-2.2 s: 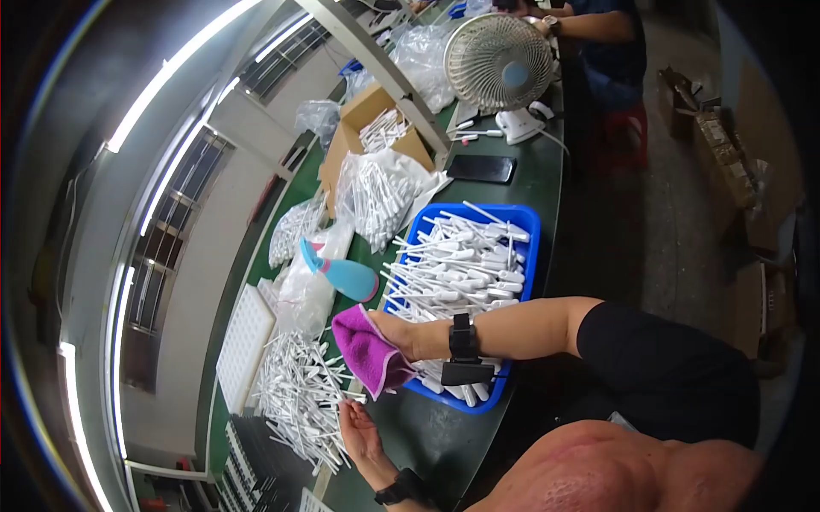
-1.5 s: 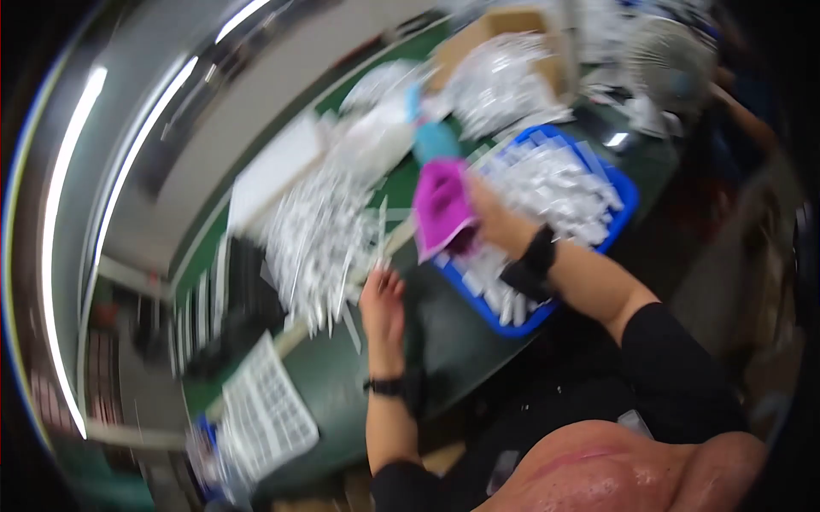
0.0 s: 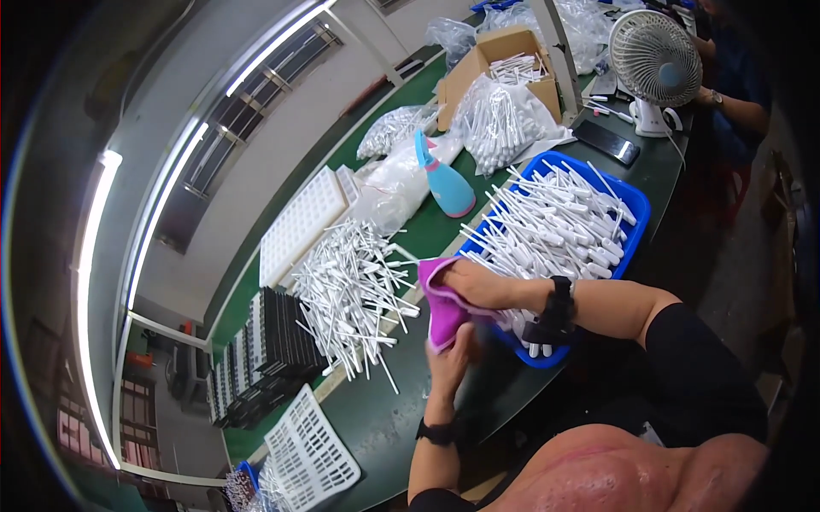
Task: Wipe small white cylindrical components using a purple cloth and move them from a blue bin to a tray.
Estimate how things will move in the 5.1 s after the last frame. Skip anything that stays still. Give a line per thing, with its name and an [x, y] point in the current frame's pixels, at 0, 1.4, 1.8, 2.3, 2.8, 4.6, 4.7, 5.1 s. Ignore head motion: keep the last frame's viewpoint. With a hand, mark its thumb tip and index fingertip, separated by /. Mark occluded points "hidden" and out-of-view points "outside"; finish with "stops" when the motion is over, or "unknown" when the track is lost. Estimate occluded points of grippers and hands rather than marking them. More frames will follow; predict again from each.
purple cloth: [445, 301] [444, 271] [477, 339] [469, 247] [461, 262] [450, 273] [449, 277] [455, 261]
white plastic stemmed component: hidden hidden hidden [384, 254] [365, 277] [407, 291] [417, 286] [474, 307]
left hand: [451, 325]/[464, 332] [381, 292]/[399, 297] [470, 221]/[478, 231] [392, 264]/[392, 262] [372, 285]/[379, 282] [418, 317]/[427, 310] [428, 313]/[436, 308] [469, 309]/[486, 311]
right hand: [441, 283]/[431, 281] [438, 253]/[438, 263] [451, 327]/[449, 344] [477, 206]/[454, 222] [459, 221]/[441, 236] [451, 238]/[431, 250] [448, 246]/[430, 259] [451, 232]/[441, 245]

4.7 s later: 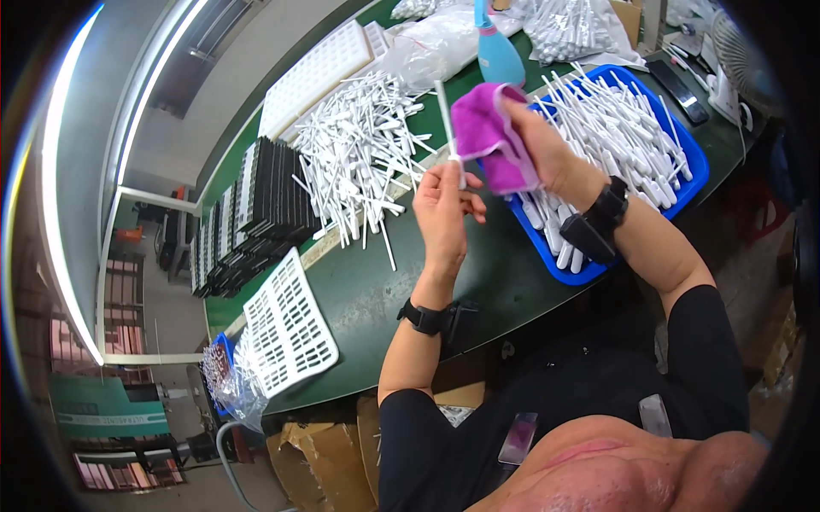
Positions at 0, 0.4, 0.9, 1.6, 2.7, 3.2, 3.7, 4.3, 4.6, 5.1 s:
purple cloth: [492, 134] [502, 120] [486, 196] [524, 114] [525, 121] [509, 123] [485, 162] [470, 174] [472, 194] [500, 140]
white plastic stemmed component: [450, 134] [515, 177] [515, 145] [511, 94] hidden hidden hidden hidden hidden hidden
white plastic stemmed component: hidden hidden hidden hidden hidden [432, 121] [453, 151] [431, 181] [426, 170] [421, 187]
left hand: [457, 169]/[465, 167] [512, 177]/[530, 186] [429, 138]/[449, 150] [405, 124]/[417, 120] [409, 119]/[398, 129] [432, 146]/[443, 146] [424, 161]/[421, 151] [406, 175]/[417, 167] [419, 177]/[436, 176] [417, 184]/[425, 166]
right hand: [500, 100]/[475, 107] [505, 86]/[490, 96] [472, 159]/[462, 172] [527, 70]/[501, 88] [530, 71]/[503, 75] [509, 87]/[494, 102] [470, 140]/[463, 146] [462, 168]/[455, 185] [449, 173]/[441, 185] [511, 99]/[484, 107]

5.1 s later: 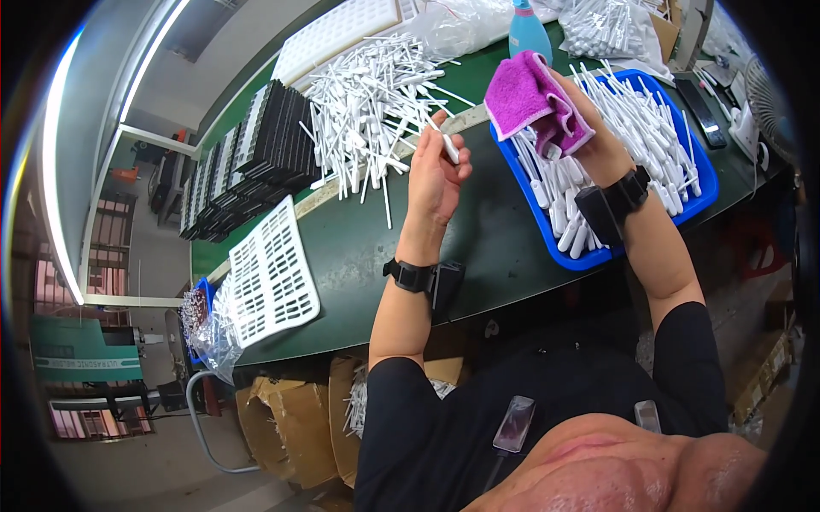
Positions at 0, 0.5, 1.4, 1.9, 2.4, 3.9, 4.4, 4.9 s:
purple cloth: [533, 102] [553, 83] [558, 87] [557, 109] [590, 79] [555, 107] [522, 97] [564, 85]
white plastic stemmed component: [442, 138] [444, 126] [557, 142] hidden hidden hidden hidden hidden
white plastic stemmed component: hidden hidden hidden hidden hidden [437, 131] [472, 84] [552, 146]
left hand: [440, 134]/[449, 120] [448, 132]/[451, 113] [555, 147]/[551, 158] [561, 110]/[567, 89] [490, 90]/[476, 94] [442, 143]/[445, 130] [476, 122]/[484, 120] [539, 151]/[554, 169]
right hand: [552, 65]/[523, 69] [569, 54]/[538, 60] [578, 46]/[565, 52] [565, 66]/[546, 63] [621, 54]/[588, 32] [559, 61]/[536, 55] [539, 67]/[511, 74] [561, 56]/[541, 64]

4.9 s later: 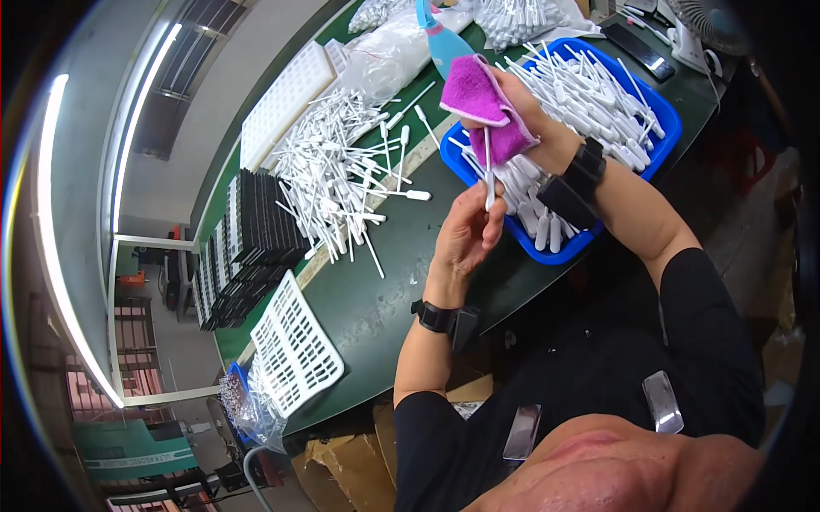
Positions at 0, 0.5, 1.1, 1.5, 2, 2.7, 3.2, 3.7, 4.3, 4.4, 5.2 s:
purple cloth: [484, 105] [468, 198] [472, 101] [512, 145] [491, 130] [476, 129] [469, 145] [502, 105] [477, 125] [452, 148] [460, 155]
white plastic stemmed component: [489, 173] [415, 162] [443, 116] [527, 58] hidden hidden hidden hidden hidden hidden hidden
white plastic stemmed component: [405, 195] [405, 195] [405, 195] hidden hidden [411, 201] [394, 186] [393, 188] [393, 191] [376, 216] [397, 156]
left hand: [478, 184]/[498, 195] [394, 173]/[414, 175] [386, 158]/[398, 148] [491, 45]/[503, 51] [442, 63]/[449, 67] [412, 201]/[399, 217] [408, 208]/[396, 223] [412, 160]/[418, 145] [397, 192]/[401, 181] [386, 213]/[388, 203] [486, 195]/[497, 202]
right hand: [472, 76]/[454, 93] [438, 166]/[435, 176] [463, 72]/[441, 81] [486, 94]/[469, 108] [495, 128]/[465, 88] [472, 85]/[445, 89] [464, 95]/[435, 98] [488, 62]/[470, 73] [460, 77]/[441, 99] [437, 99]/[420, 119] [453, 111]/[445, 124]

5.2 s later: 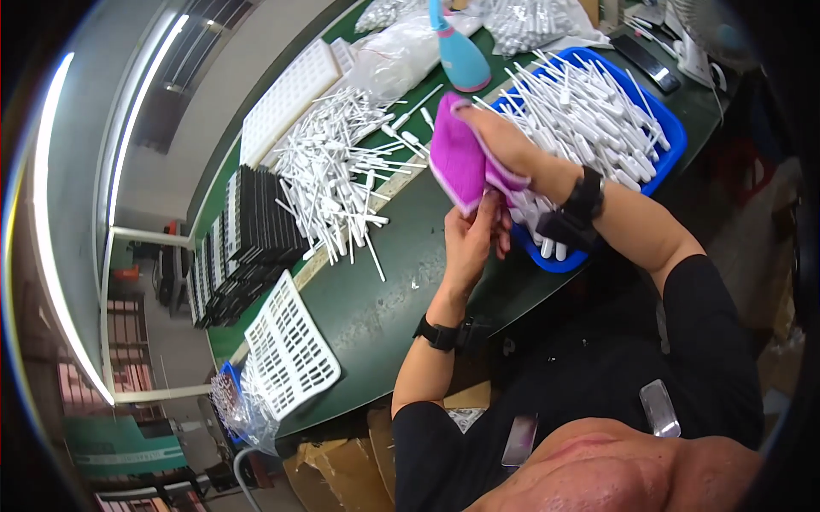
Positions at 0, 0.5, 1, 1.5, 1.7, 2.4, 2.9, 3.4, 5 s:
purple cloth: [464, 154] [457, 162] [466, 191] [514, 133] [498, 192] [493, 121] [481, 139] [475, 136] [487, 125]
white plastic stemmed component: [399, 154] [416, 109] [384, 188] [486, 73] [536, 77] hidden hidden hidden hidden
white plastic stemmed component: hidden hidden hidden hidden hidden hidden [367, 185] [398, 194] [420, 162]
left hand: [490, 195]/[501, 202] [407, 192]/[427, 199] [347, 197]/[360, 187] [442, 73]/[449, 72] [500, 55]/[517, 65] [405, 143]/[410, 139] [366, 195]/[380, 186] [402, 214]/[415, 203] [421, 192]/[438, 183]
right hand: [459, 108]/[449, 122] [439, 135]/[436, 154] [435, 168]/[434, 182] [510, 91]/[481, 94] [468, 155]/[452, 172] [487, 71]/[464, 76] [469, 84]/[447, 94] [470, 87]/[447, 96] [468, 74]/[449, 91]

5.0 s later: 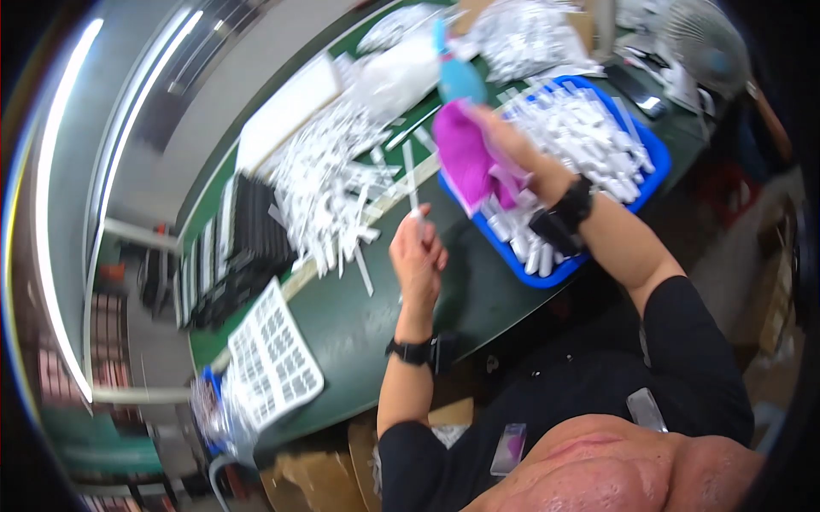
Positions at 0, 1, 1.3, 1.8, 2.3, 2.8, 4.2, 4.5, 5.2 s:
purple cloth: [475, 156] [535, 126] [564, 25] [554, 78] [509, 79] [523, 94] [493, 139] [489, 142] [470, 162]
white plastic stemmed component: [418, 153] [418, 153] [418, 153] [418, 153] hidden hidden [408, 201] [402, 199] [388, 196]
left hand: [413, 217]/[428, 210] [410, 217]/[424, 210] [421, 222]/[434, 216] [401, 219]/[411, 215] [418, 126]/[426, 116] [396, 142]/[392, 141] [416, 211]/[424, 209] unknown
right hand: [460, 109]/[441, 124] [492, 85]/[490, 107] outside [554, 66]/[541, 38] [513, 43]/[486, 44] [533, 55]/[504, 66] [477, 98]/[465, 113] [476, 97]/[459, 117] [453, 123]/[428, 134]

